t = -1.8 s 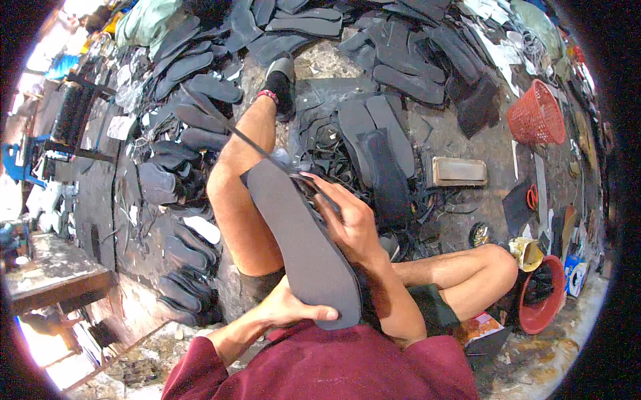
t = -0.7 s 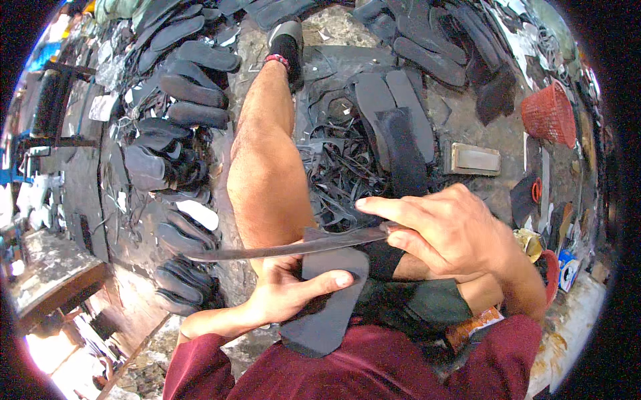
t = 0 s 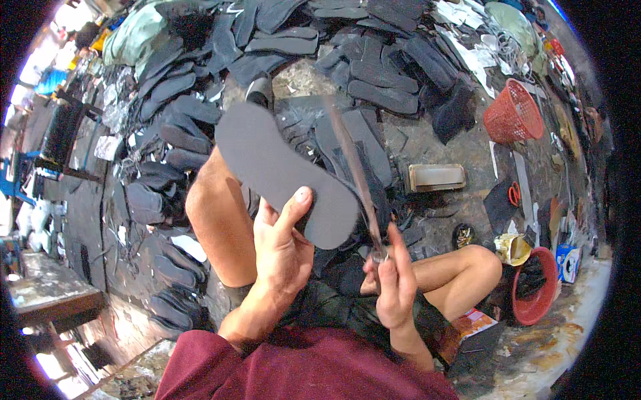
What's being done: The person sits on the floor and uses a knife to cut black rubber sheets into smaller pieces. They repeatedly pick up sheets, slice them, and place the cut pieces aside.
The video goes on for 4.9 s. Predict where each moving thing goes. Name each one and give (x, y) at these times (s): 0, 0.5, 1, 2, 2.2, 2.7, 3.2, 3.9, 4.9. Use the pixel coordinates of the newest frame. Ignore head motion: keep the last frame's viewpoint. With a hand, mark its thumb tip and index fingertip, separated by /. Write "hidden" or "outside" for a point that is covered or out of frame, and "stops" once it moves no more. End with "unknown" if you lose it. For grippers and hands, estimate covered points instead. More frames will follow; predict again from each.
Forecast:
long curved knife: (363, 195) (321, 248) (403, 138) (425, 192) (425, 191) (436, 202) (392, 217) (300, 238) (393, 167)
black rubber sole: (283, 175) (259, 205) (346, 202) (163, 46) (153, 62) hidden hidden hidden hidden
black rubber sole: (373, 190) (373, 190) (373, 190) (373, 190) (373, 190) (376, 184) (317, 244) (273, 280) (142, 164)
left hand: (301, 188)/(294, 171) (280, 232)/(280, 213) (336, 273)/(317, 227) (186, 81)/(180, 79) (356, 126)/(344, 111) (369, 172)/(354, 152) (291, 197)/(288, 180) (258, 231)/(264, 225) (167, 185)/(178, 177)
right hand: (385, 261)/(383, 231) (368, 285)/(362, 265) (366, 188)/(373, 173) (424, 201)/(412, 197) (417, 202)/(409, 198) (421, 210)/(422, 206) (356, 290)/(370, 265) (345, 264)/(336, 245) (409, 216)/(387, 218)

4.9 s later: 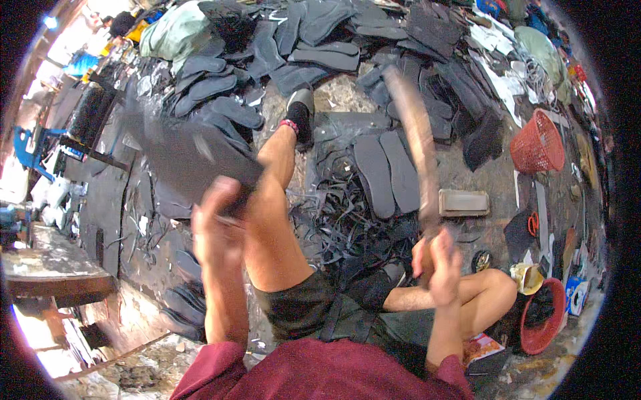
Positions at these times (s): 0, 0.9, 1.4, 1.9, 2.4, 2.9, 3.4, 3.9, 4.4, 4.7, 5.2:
long curved knife: (429, 190) (330, 202) (401, 273) (323, 218) (282, 222) (326, 276) (281, 245) (403, 192) (365, 262) (316, 212) (305, 192)
black rubber sole: (190, 160) (309, 215) (301, 222) (301, 225) (297, 285) (288, 293) (298, 297) (303, 181) (306, 211) (305, 223) (296, 221)
left hand: (215, 185)/(225, 178) (332, 257)/(326, 239) (304, 252)/(309, 247) (308, 257)/(313, 249) (257, 223)/(277, 211) (284, 250)/(292, 245) (321, 266)/(320, 257) (335, 197)/(332, 177) (323, 232)/(326, 236) (331, 265)/(323, 238) (314, 266)/(318, 243)
right hand: (439, 236)/(419, 237) (364, 245)/(362, 223) (404, 278)/(397, 262) (362, 253)/(355, 234) (326, 259)/(318, 234) (363, 297)/(356, 276) (339, 240)/(319, 230) (403, 249)/(392, 215) (405, 302)/(403, 285) (351, 255)/(350, 230) (342, 238)/(338, 211)

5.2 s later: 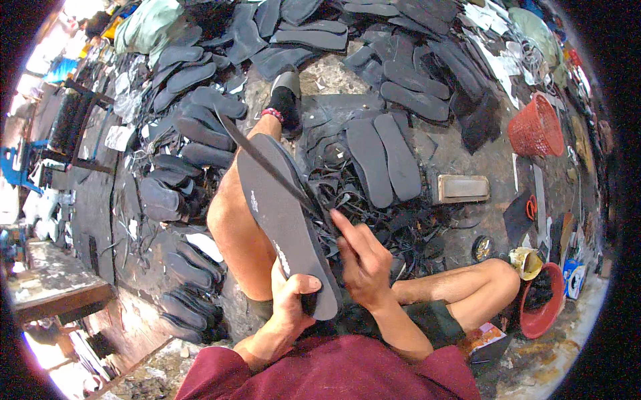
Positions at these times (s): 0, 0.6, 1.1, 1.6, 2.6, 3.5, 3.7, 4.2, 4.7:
long curved knife: (295, 192) (297, 157) (466, 152) (456, 201) (463, 210) (418, 229) (372, 265) (368, 261) (301, 179)
black rubber sole: (287, 225) (286, 233) (356, 223) (179, 48) hidden hidden hidden hidden hidden
black rubber sole piece: (369, 162) (369, 162) (369, 162) (369, 162) (371, 148) (256, 195) (266, 200) (277, 207) (279, 202)
black rubber sole piece: (399, 156) (399, 156) (399, 156) (399, 156) (385, 116) (318, 153) (324, 149) (337, 169) (349, 163)
left hand: (312, 278)/(314, 248) (313, 296)/(300, 252) (295, 250)/(349, 249) (160, 100)/(176, 87) (357, 147)/(338, 140) (269, 203)/(247, 189) (281, 197)/(262, 187) (295, 215)/(274, 202) (298, 213)/(281, 197)
right hand: (339, 240)/(334, 213) (328, 189)/(318, 166) (408, 181)/(412, 162) (446, 207)/(438, 202) (442, 214)/(444, 212) (424, 281)/(426, 256) (412, 314)/(408, 299) (377, 274)/(370, 257) (313, 242)/(319, 216)

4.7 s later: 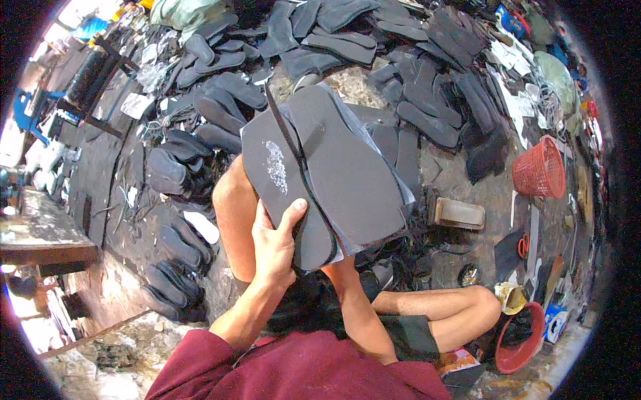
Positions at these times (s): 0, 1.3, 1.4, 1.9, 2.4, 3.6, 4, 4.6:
long curved knife: (306, 175) (343, 194) (353, 227) (342, 266) (292, 243) (319, 206) (297, 140) (324, 288)
black rubber sole piece: (283, 188) (285, 305) (267, 313) (286, 273) (304, 276) (317, 218) (317, 235) (253, 272)
left hand: (299, 201)/(285, 186) (272, 240)/(278, 223) (266, 244)/(276, 227) (298, 270)/(300, 257) (311, 270)/(326, 254) (316, 251)/(305, 230) (315, 274)/(312, 240) (263, 236)/(278, 237)
right hand: (307, 237)/(317, 213) (349, 272)/(354, 236) (372, 282)/(368, 257) (400, 279)/(388, 260) (359, 237)/(340, 221) (354, 246)/(350, 223) (326, 192)/(325, 164) (347, 311)/(344, 293)

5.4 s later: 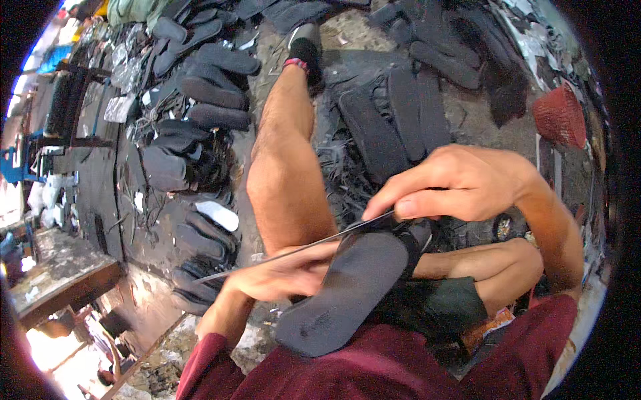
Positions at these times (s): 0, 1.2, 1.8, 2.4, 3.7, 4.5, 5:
long curved knife: (335, 237) (448, 114) (538, 125) (503, 183) (503, 149) (367, 207) (310, 197)
black rubber sole piece: (346, 290) (384, 201) (452, 142) outside hidden hidden hidden
black rubber sole piece: (373, 133) (373, 133) (373, 133) (373, 133) (421, 196) (336, 208) (329, 263)
left hand: (319, 279)/(344, 250) (371, 244)/(420, 247) (387, 254)/(376, 219) (214, 26)/(236, 34) (423, 227)/(406, 188) (343, 225)/(322, 192) (299, 222)/(308, 197)
right hand: (409, 218)/(381, 214) (440, 158)/(429, 125) (510, 124)/(511, 110) (495, 188)/(487, 177) (462, 183)/(466, 166) (400, 242)/(396, 220) (373, 247)/(367, 217)

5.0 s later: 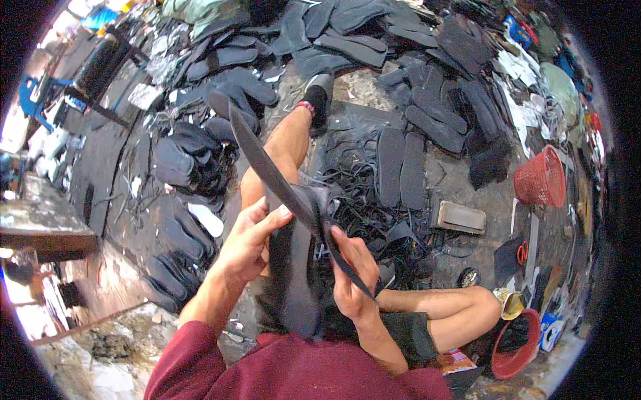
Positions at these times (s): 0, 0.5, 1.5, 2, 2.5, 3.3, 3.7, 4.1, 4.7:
long curved knife: (295, 205) (333, 263) (366, 168) (392, 266) (352, 239) (301, 205) (317, 220) (339, 272) (290, 225)
black rubber sole piece: (298, 262) (283, 281) (269, 224) (349, 186) (322, 210) (309, 282) (294, 280) (292, 277) (304, 288)
left hand: (285, 212)/(295, 201) (289, 238)/(296, 228) (275, 242)/(306, 202) (362, 194)/(361, 184) (338, 255)/(336, 234) (295, 224)/(293, 197) (269, 218)/(290, 216) (283, 232)/(290, 230) (296, 234)/(308, 235)
right hand: (338, 259)/(337, 230) (365, 291)/(363, 271) (410, 238)/(392, 218) (396, 311)/(407, 292) (377, 290)/(385, 265) (355, 262)/(353, 226) (339, 286)/(342, 252) (367, 299)/(385, 268) (347, 237)/(327, 213)

